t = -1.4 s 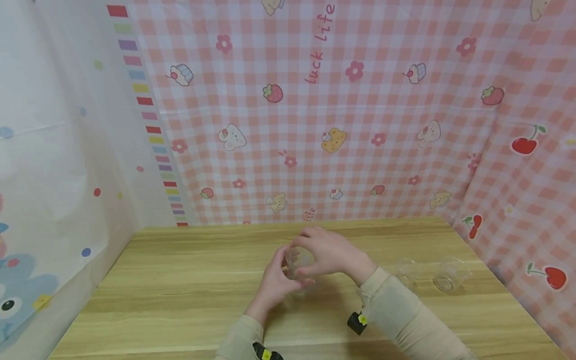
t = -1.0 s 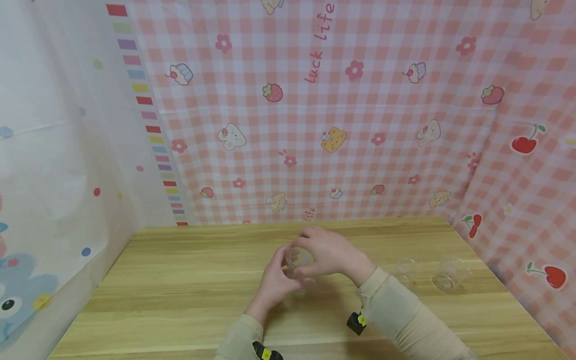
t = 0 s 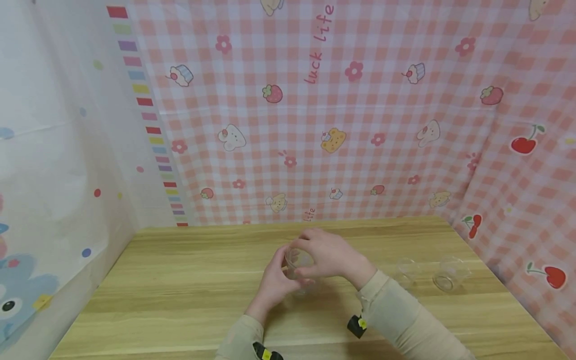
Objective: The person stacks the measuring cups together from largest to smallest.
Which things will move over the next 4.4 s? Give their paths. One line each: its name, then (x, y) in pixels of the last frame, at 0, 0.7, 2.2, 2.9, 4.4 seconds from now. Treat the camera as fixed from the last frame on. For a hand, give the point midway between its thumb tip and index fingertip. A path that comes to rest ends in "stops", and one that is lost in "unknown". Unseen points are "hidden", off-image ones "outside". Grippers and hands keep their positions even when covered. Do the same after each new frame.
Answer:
right hand: (292, 257) (292, 257) (301, 255) (318, 254) (346, 255)

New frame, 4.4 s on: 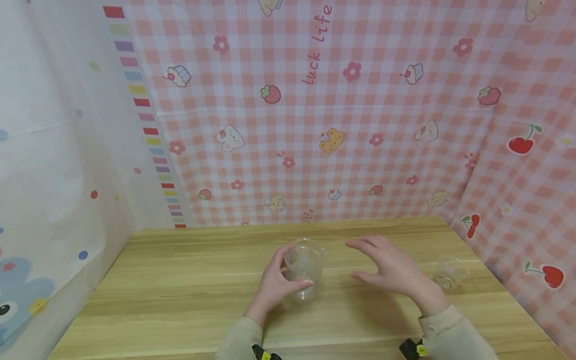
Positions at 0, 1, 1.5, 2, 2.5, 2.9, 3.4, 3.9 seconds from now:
right hand: (345, 255) (364, 256) (377, 257) (392, 258) (406, 257) (415, 256) (422, 256) (426, 257)

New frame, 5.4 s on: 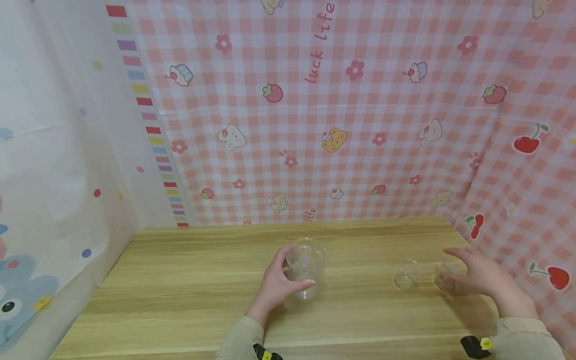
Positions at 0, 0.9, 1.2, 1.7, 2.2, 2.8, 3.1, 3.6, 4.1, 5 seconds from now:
small clear plastic measuring cup: (452, 275) (452, 274) (452, 274) (453, 274) (456, 269) (460, 250) (455, 246) (446, 242) (431, 240) (405, 240)
right hand: (436, 260) (438, 260) (437, 261) (437, 261) (441, 258) (439, 249) (436, 242) (430, 235) (417, 233) (393, 233)

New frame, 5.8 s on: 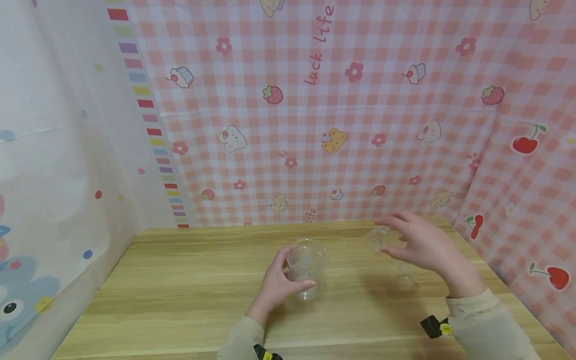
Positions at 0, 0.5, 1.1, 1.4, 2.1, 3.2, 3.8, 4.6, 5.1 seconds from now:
small clear plastic measuring cup: (383, 240) (374, 238) (361, 239) (355, 240) (342, 241) (320, 249) (311, 255) (306, 260) (306, 262)
right hand: (373, 234) (365, 233) (353, 234) (346, 234) (336, 237) (315, 244) (309, 248) (304, 253) (302, 254)

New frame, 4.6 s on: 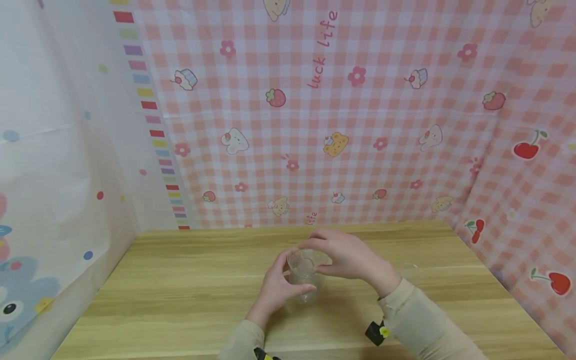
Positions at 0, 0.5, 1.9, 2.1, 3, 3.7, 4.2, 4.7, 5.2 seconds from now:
right hand: (305, 256) (303, 257) (299, 261) (298, 261) (297, 262) stops

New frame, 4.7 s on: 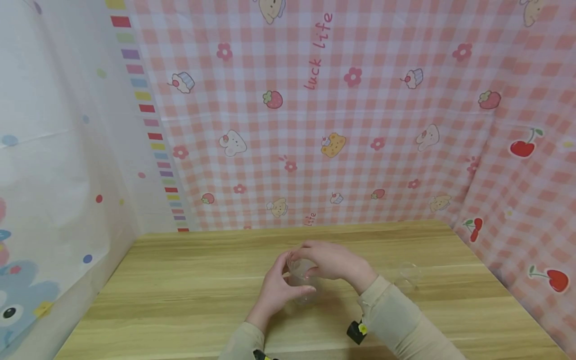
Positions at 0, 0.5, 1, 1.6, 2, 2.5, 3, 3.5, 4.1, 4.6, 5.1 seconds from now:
right hand: (296, 265) (296, 266) (296, 267) (297, 267) (296, 267) (297, 264) (301, 262) (306, 259) (316, 254) (328, 253) (340, 256)

